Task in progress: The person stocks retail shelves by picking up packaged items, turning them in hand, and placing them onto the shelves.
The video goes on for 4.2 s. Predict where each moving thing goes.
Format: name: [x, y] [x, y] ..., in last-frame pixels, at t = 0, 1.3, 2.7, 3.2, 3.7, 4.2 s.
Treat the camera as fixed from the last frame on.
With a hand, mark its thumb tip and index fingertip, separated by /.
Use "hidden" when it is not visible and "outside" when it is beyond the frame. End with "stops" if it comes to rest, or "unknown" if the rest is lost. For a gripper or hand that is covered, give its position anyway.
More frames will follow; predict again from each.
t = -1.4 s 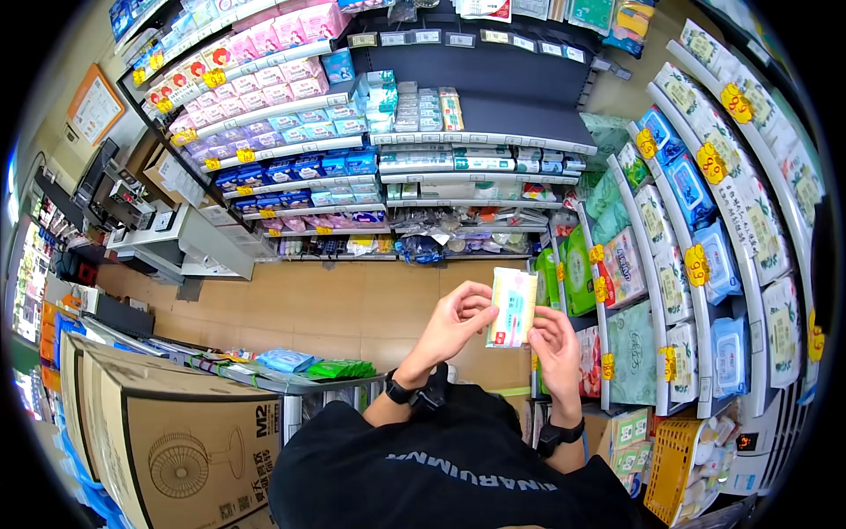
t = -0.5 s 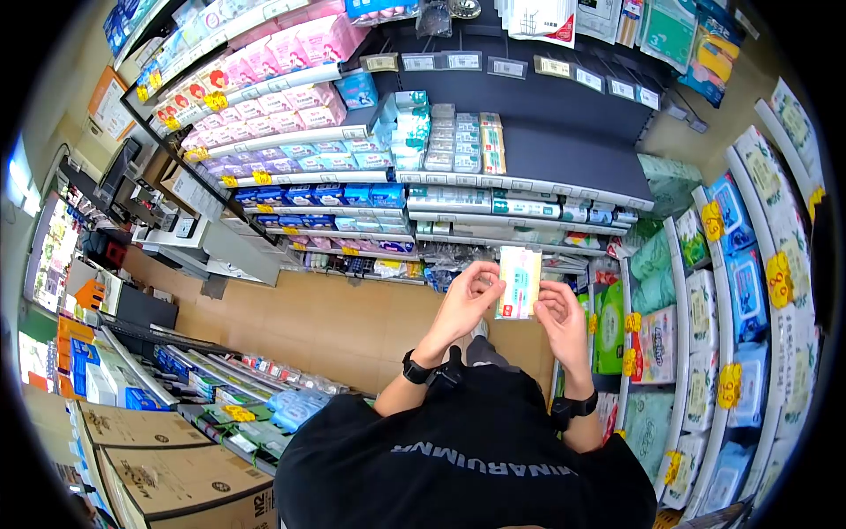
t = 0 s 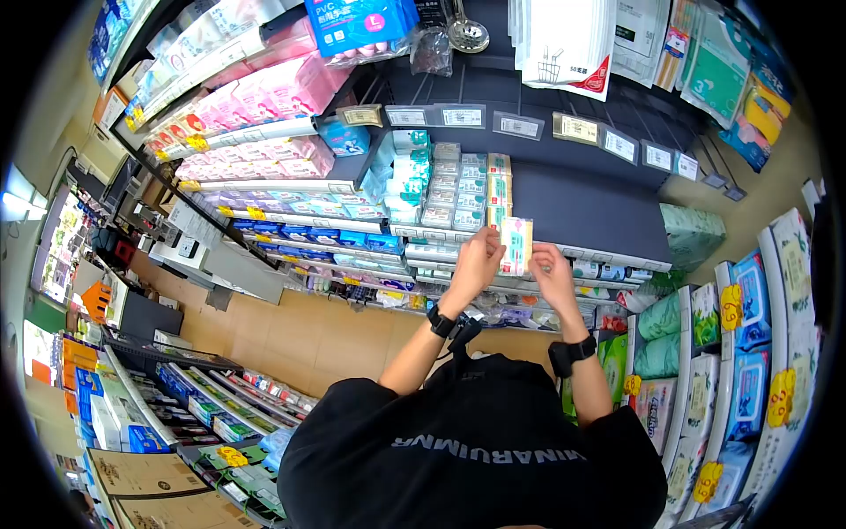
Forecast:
cotton swab pack with teal and pink label: [516, 246] [501, 213] stops
left hand: [504, 246]/[497, 237] [491, 220]/[485, 204] [482, 238]/[479, 222] [451, 280]/[462, 269] [446, 400]/[464, 386] [471, 502]/[489, 488]
right hand: [530, 262]/[534, 249] [511, 223]/[514, 217] [554, 240]/[553, 221] [562, 308]/[565, 280] [546, 447]/[558, 418] outside/[555, 521]

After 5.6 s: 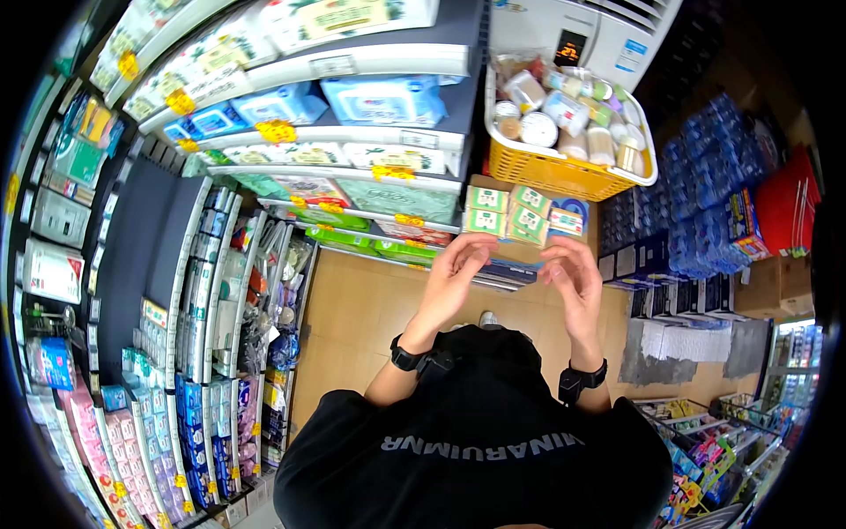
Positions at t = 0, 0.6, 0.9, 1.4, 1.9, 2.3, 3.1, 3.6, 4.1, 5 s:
cotton swab pack with teal and pink label: [566, 221] [566, 221] [568, 221] [562, 225] [562, 227] [573, 224] [552, 214] [427, 258] [290, 333] [214, 317]
left hand: [486, 250]/[495, 241] [580, 230]/[573, 217] [577, 231]/[563, 217] [576, 231]/[558, 216] [577, 233]/[558, 219] [580, 228]/[565, 213] [536, 221]/[526, 202] [402, 297]/[386, 285] [270, 383]/[257, 375] [195, 356]/[190, 347]
right hand: [555, 267]/[554, 240] [611, 236]/[612, 227] [588, 234]/[591, 225] [578, 232]/[585, 225] [576, 233]/[582, 226] [586, 234]/[589, 228] [586, 214]/[583, 202] [452, 245]/[440, 231] [289, 323]/[279, 313] [193, 295]/[191, 295]

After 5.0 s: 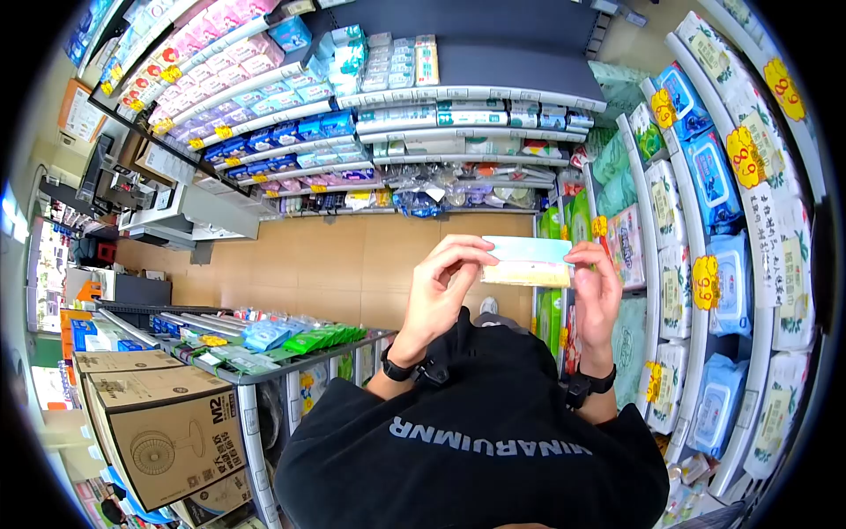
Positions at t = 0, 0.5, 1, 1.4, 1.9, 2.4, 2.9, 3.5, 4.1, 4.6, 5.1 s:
cotton swab pack with teal and pink label: [526, 262] [566, 202] [578, 184] [581, 195] [586, 201] [585, 206] [590, 208] [592, 207] [576, 203] [542, 202] [490, 152]
left hand: [477, 266]/[491, 260] [524, 207]/[520, 178] [541, 189]/[533, 148] [545, 174]/[544, 161] [552, 170]/[552, 172] [545, 174]/[547, 179] [559, 193]/[563, 177] [566, 200]/[572, 196] [565, 203]/[566, 196] [531, 204]/[529, 193] [476, 155]/[472, 147]
right hand: [577, 273]/[572, 262] [603, 223]/[614, 195] [612, 207]/[621, 181] [613, 214]/[621, 189] [618, 225]/[626, 202] [619, 230]/[628, 206] [619, 228]/[628, 206] [619, 227]/[625, 206] [597, 247]/[601, 222] [569, 220]/[567, 202] [516, 166]/[514, 154]

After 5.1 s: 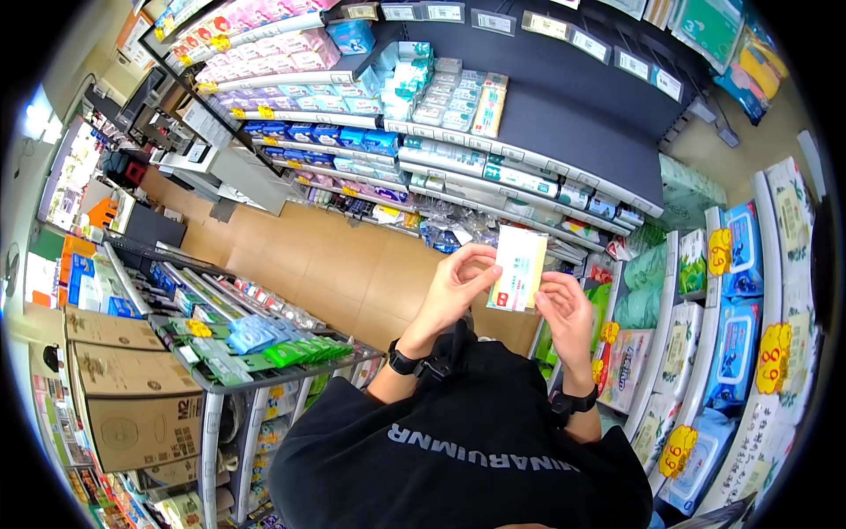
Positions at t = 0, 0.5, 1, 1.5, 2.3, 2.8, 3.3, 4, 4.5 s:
cotton swab pack with teal and pink label: [517, 270] [488, 144] [488, 101] [491, 93] stops
left hand: [499, 271]/[499, 256] [474, 140]/[472, 135] [478, 100]/[475, 94] [482, 91]/[478, 87] [479, 87]/[474, 86] [481, 82]/[489, 87] [564, 125]/[579, 137] [589, 389]/[591, 403] [496, 501]/[496, 505]
right hand: [537, 296]/[542, 278] [503, 159]/[508, 153] [500, 111]/[505, 110] [502, 101]/[506, 100] [505, 98]/[514, 98] [534, 96]/[537, 91] [605, 174]/[622, 177] [550, 461]/[571, 463] outside

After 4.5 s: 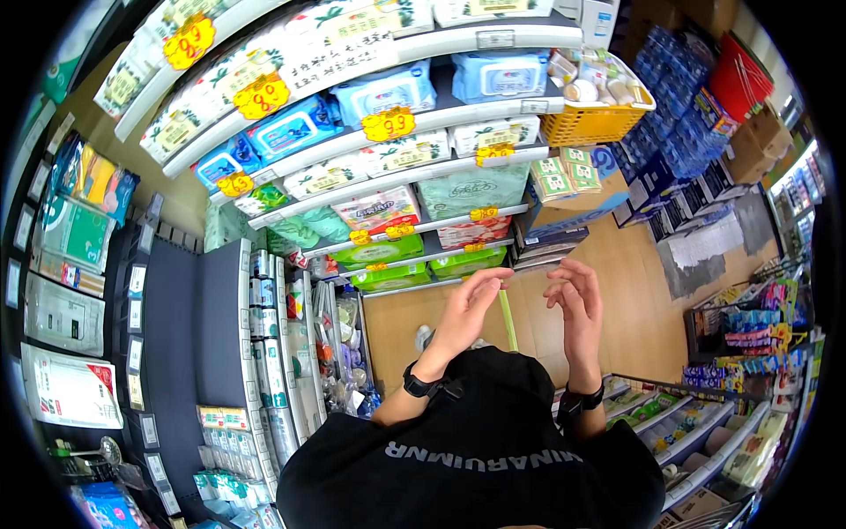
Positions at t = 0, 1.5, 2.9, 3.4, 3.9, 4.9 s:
green and white cotton swab pack: [583, 176] [583, 176] [583, 172] [591, 172] [622, 139] [662, 123]
left hand: [498, 282]/[509, 272] [607, 140]/[607, 143] [587, 177]/[570, 169] [592, 173]/[575, 168] [615, 142]/[599, 137] [656, 120]/[649, 118]
right hand: [566, 286]/[564, 262] [683, 173]/[677, 164] [598, 176]/[596, 172] [605, 175]/[603, 168] [646, 146]/[638, 135] [678, 129]/[676, 116]

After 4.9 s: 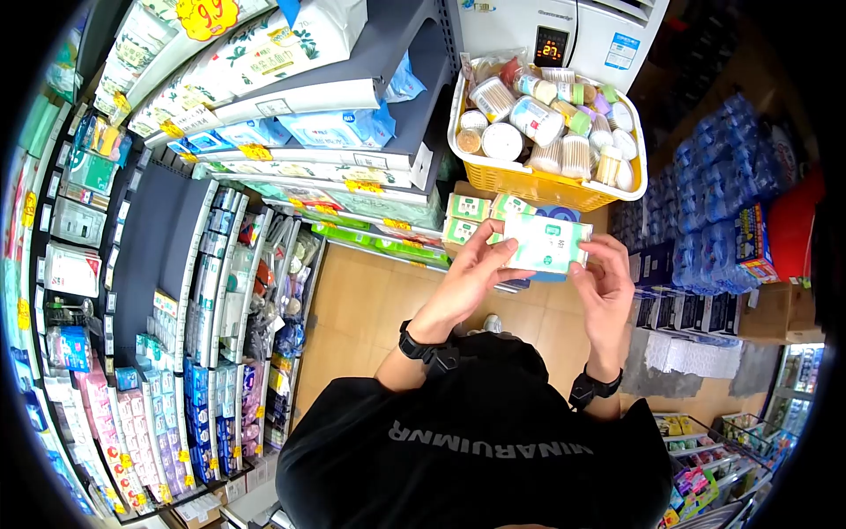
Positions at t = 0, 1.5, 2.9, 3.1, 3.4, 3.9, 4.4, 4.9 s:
green and white cotton swab pack: [545, 245] [540, 248] [533, 244] [533, 243] [532, 242] [536, 243] [530, 280] [533, 249]
left hand: [510, 242]/[516, 230] [502, 246]/[505, 210] [500, 197]/[499, 217] [499, 196]/[498, 218] [497, 196]/[496, 217] [503, 207]/[506, 208] [518, 250]/[518, 251] [507, 229]/[509, 225]
right hand: [575, 268]/[584, 246] [572, 271]/[591, 237] [559, 279]/[577, 247] [559, 278]/[577, 246] [558, 276]/[576, 245] [565, 270]/[581, 238] [567, 261]/[569, 239] [569, 262]/[564, 243]

